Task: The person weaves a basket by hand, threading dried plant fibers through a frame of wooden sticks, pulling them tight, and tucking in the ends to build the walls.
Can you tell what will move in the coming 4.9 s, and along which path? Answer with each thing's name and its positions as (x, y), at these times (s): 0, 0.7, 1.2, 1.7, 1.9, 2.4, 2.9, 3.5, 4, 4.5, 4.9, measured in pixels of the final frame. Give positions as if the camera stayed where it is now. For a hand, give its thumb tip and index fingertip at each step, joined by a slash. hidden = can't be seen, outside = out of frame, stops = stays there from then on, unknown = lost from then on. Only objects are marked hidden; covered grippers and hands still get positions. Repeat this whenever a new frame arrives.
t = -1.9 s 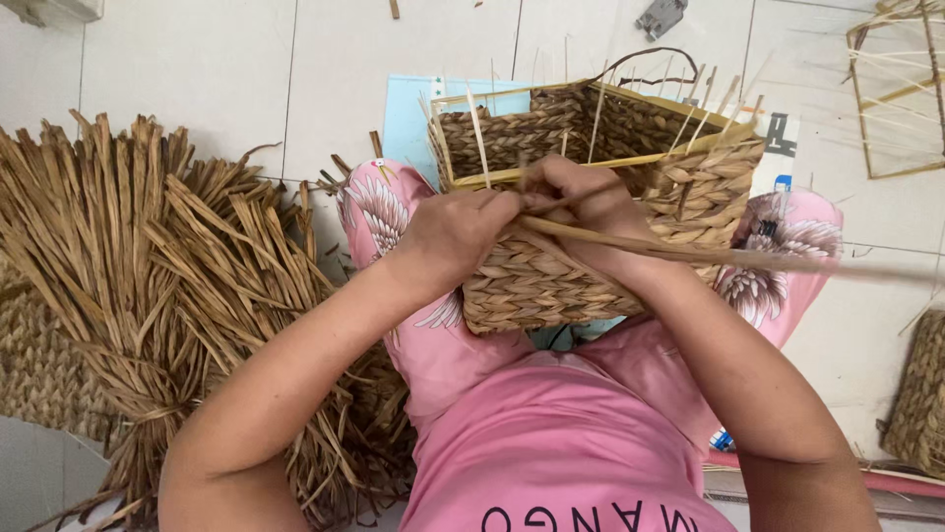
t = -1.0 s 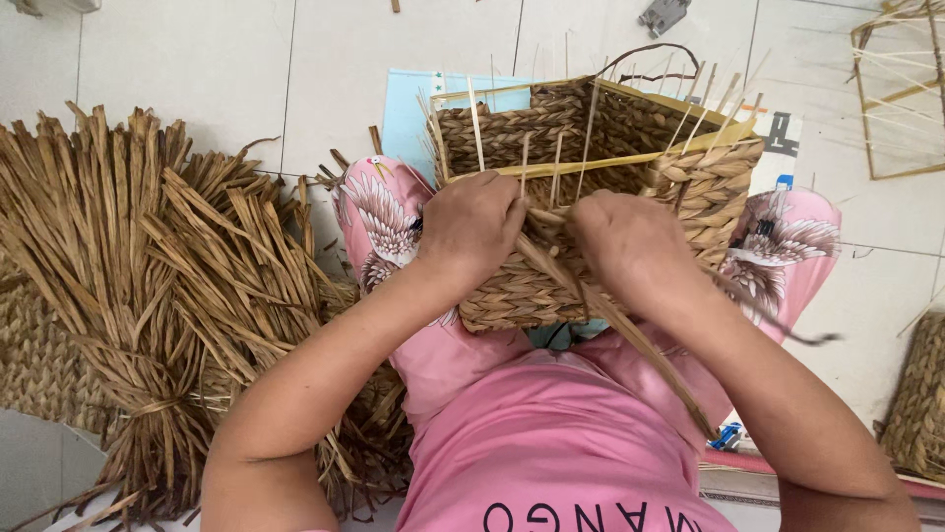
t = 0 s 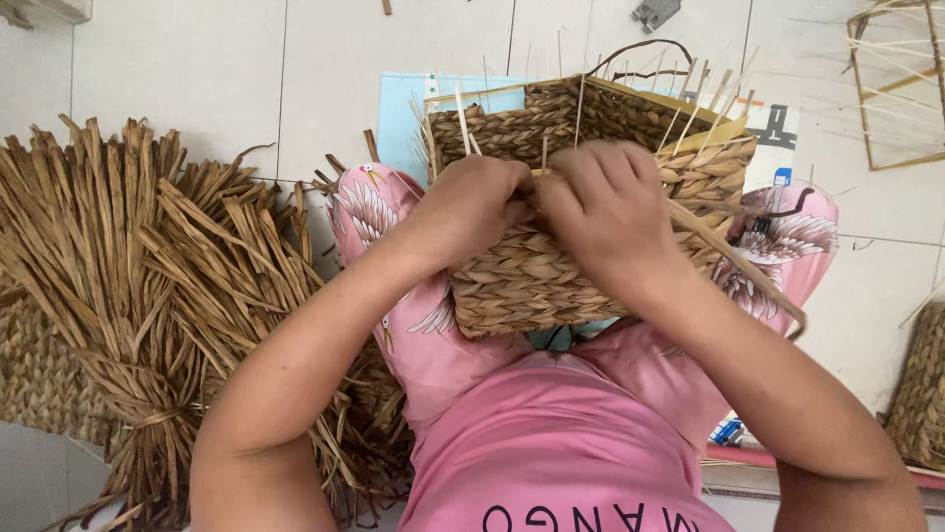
woven rectangular basket: (585, 204) (581, 200) (573, 197) (575, 196) (567, 197) (569, 200) (571, 200) (571, 197) (566, 194) stops
thick tan fiber strand: (709, 239) (727, 234) (679, 238) (679, 242) (675, 245) (653, 244) (682, 254) (651, 305) (626, 345) (623, 339) (620, 334)
thin dark-tipped fiber strand: (723, 210) (687, 346) (521, 271) (516, 270) (516, 270) (527, 235) (586, 181) (676, 101) (715, 265) (717, 229) (675, 335)
left hand: (530, 211)/(527, 197) (508, 200)/(513, 185) (522, 196)/(513, 193) (508, 189)/(493, 187) (509, 189)/(500, 165) (515, 189)/(505, 180) (519, 198)/(513, 188) (527, 206)/(520, 199) (510, 210)/(515, 187) (506, 211)/(510, 194) (506, 215)/(508, 196)
right hand: (546, 213)/(547, 197) (539, 229)/(526, 217) (538, 203)/(540, 183) (544, 205)/(554, 194) (548, 226)/(552, 206) (551, 260)/(544, 227) (571, 238)/(568, 211) (542, 246)/(557, 242) (540, 220)/(555, 181) (545, 227)/(564, 193) (529, 218)/(532, 201)

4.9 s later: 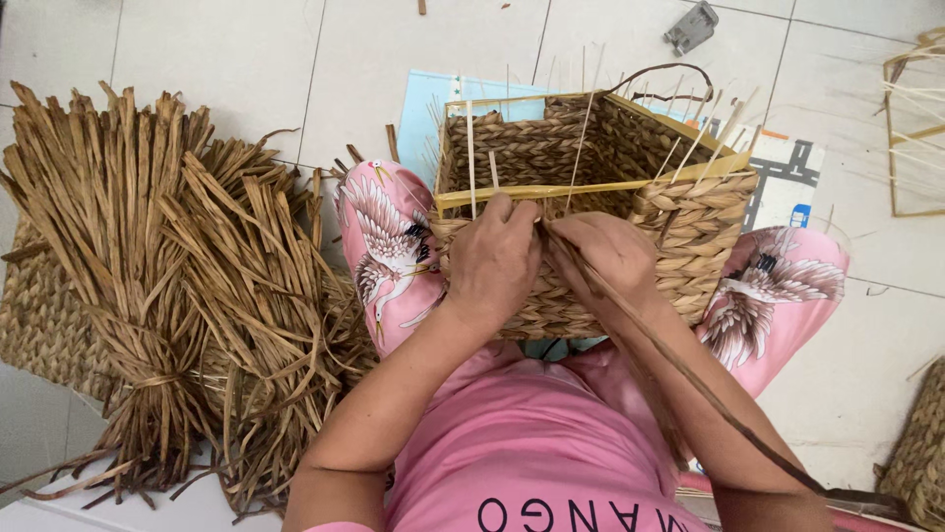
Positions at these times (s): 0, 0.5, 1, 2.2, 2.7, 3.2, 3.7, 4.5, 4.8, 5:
thick tan fiber strand: (632, 362) (627, 345) (613, 345) (614, 342) (619, 349) (625, 359) stops
thin dark-tipped fiber strand: (687, 369) (526, 254) (501, 316) (536, 179) (597, 104) (634, 151) (660, 167) (637, 183) stops
right hand: (553, 239)/(560, 223) (548, 220)/(547, 205) (576, 190)/(573, 162) (548, 172)/(539, 162) (659, 8)/(662, 9) (605, 243)/(586, 206) (589, 242)/(582, 221) (576, 250)/(576, 235) (574, 247)/(576, 225) (573, 249)/(557, 213)

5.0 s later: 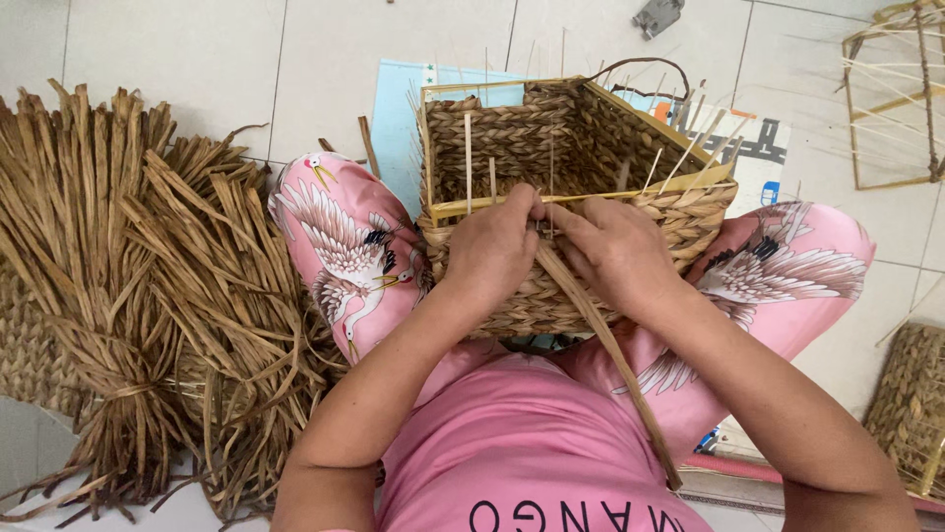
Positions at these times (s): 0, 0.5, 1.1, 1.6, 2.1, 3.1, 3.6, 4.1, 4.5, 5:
thick tan fiber strand: (616, 353) (616, 357) (615, 355) (614, 354) (611, 355) (622, 364) (637, 366) (611, 337) (597, 254) (723, 287)
thin dark-tipped fiber strand: (623, 174) (625, 181) (632, 161) (595, 146) hidden hidden (542, 265) (425, 311) (426, 312) (429, 318)
left hand: (531, 228)/(532, 209) (531, 232)/(531, 214) (533, 232)/(534, 214) (531, 230)/(534, 210) (527, 231)/(534, 214) (564, 217)/(560, 189) (561, 226)/(540, 221) (546, 247)/(539, 225) (548, 256)/(547, 231) (566, 245)/(546, 227)
right hand: (564, 244)/(546, 208) (559, 239)/(559, 220) (574, 235)/(577, 225) (571, 253)/(569, 235) (570, 239)/(579, 224) (604, 233)/(608, 234) (544, 276)/(562, 289) (474, 386)/(458, 369) (592, 258)/(612, 252) (592, 262)/(607, 248)

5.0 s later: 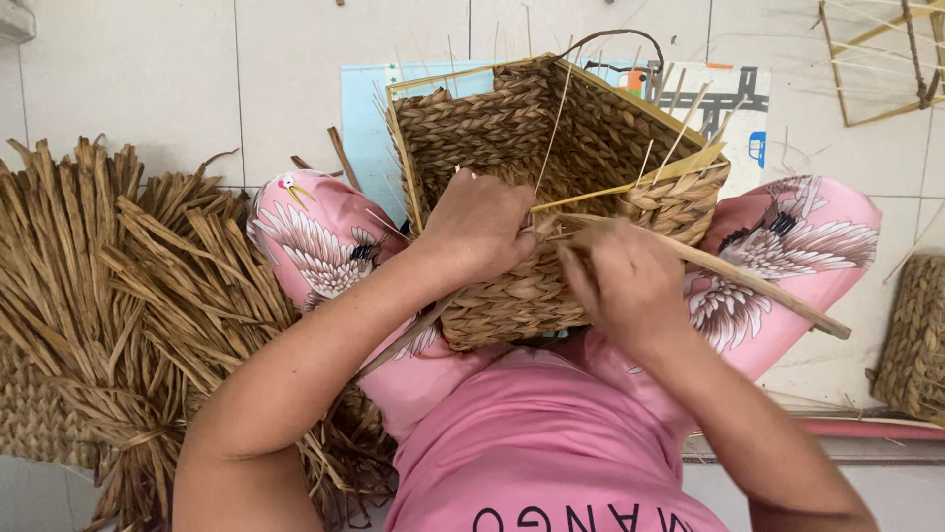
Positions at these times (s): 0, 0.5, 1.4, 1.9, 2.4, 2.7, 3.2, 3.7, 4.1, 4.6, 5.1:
thick tan fiber strand: (701, 260) (696, 250) (658, 247) (437, 28) hidden hidden hidden hidden hidden hidden hidden
left hand: (538, 237)/(515, 221) (498, 174)/(489, 173) (493, 191)/(495, 173) (463, 170)/(446, 131) (472, 211)/(474, 213) (474, 207)/(479, 210) (481, 186)/(490, 191) (481, 180)/(488, 184) (487, 184)/(496, 195) (481, 182)/(494, 187) (481, 174)/(492, 186)
right hand: (564, 253)/(576, 238) (530, 265)/(529, 252) (505, 283)/(499, 262) (511, 280)/(502, 260) (514, 240)/(502, 213) (509, 229)/(498, 193) (491, 198)/(490, 150) (512, 213)/(510, 203) (498, 156)/(499, 152) (543, 160)/(568, 116) (507, 186)/(501, 174)

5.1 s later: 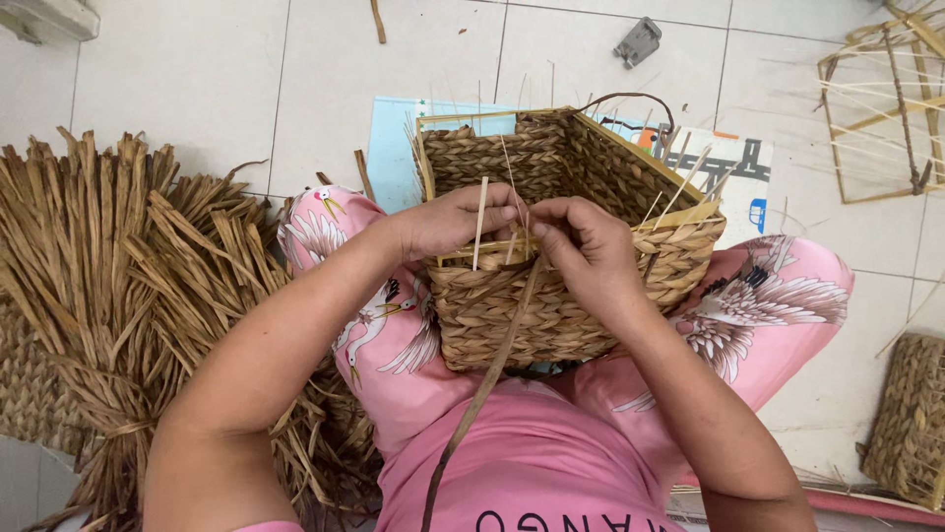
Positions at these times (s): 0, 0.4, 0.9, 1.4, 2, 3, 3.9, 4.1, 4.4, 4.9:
woven rectangular basket: (565, 238) (561, 237) (561, 239) (550, 237) (547, 245) (546, 238) (557, 245) (556, 242) (551, 242) (544, 243)
thick tan fiber strand: hidden hidden hidden hidden (510, 253) (479, 378) (331, 93) (215, 220) (280, 400) (369, 438)
thin dark-tipped fiber strand: (481, 392) (493, 398) (483, 398) (515, 403) (543, 403) (585, 438) (517, 408) (554, 406) (603, 366) (605, 397)
left hand: (515, 213)/(522, 225) (513, 207)/(523, 219) (509, 191)/(512, 203) (513, 318)/(509, 311) (493, 297)/(489, 286) (491, 323)/(497, 282) (518, 247)/(522, 238) (494, 265)/(501, 258) (466, 306)/(475, 301) (498, 260)/(501, 233)
right hand: (539, 226)/(535, 215) (525, 248)/(519, 244) (526, 252)/(503, 250) (503, 244)/(505, 236) (522, 258)/(511, 238) (525, 424)/(500, 412) (531, 284)/(517, 268) (537, 282)/(521, 263) (521, 265)/(512, 255) (538, 284)/(526, 262)

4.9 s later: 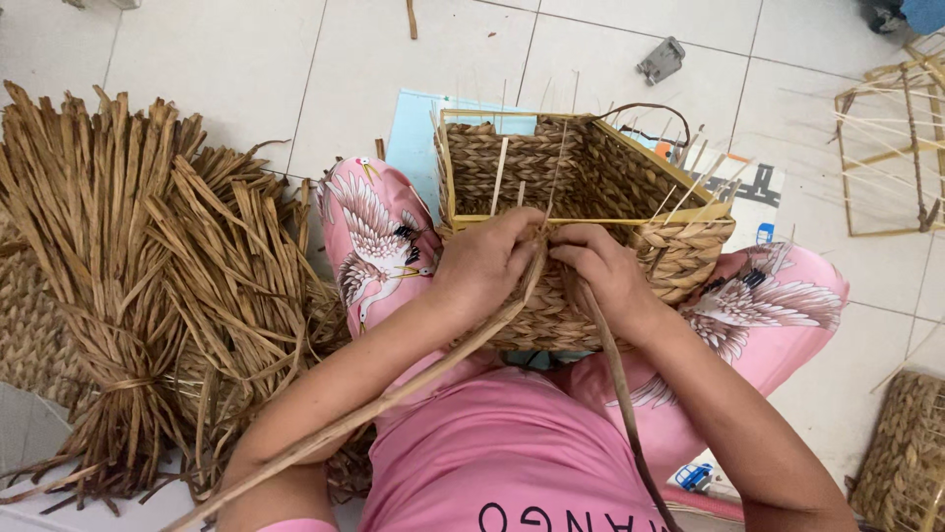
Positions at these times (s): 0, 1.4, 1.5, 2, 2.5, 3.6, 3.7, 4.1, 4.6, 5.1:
woven rectangular basket: (577, 232) (565, 228) (568, 226) (563, 225) (566, 223) (537, 222) (542, 218) stops
thick tan fiber strand: (391, 399) (425, 426) (426, 424) (424, 421) (422, 421) (465, 398) stops
thin dark-tipped fiber strand: (620, 387) (396, 269) (401, 270) (412, 275) (474, 253) (347, 293) stops
flat golden fiber strand: hidden hidden hidden hidden hidden hidden hidden (235, 238) (55, 221) (529, 249)
left hand: (533, 243)/(539, 217) (510, 254)/(513, 248) (511, 256)/(513, 251) (509, 253)/(506, 249) (493, 278)/(501, 250) (303, 269)/(306, 259) (303, 273)/(307, 264) (286, 267)/(280, 268) (126, 261)/(123, 257) (340, 304)/(347, 291)
right hand: (565, 272)/(558, 249) (539, 233)/(533, 211) (541, 225)/(539, 212) (580, 205)/(584, 196) (532, 222)/(530, 216) (615, 221)/(613, 211) (615, 226)/(613, 216) (625, 227)/(622, 224) (529, 294)/(517, 285) (639, 233)/(640, 230)

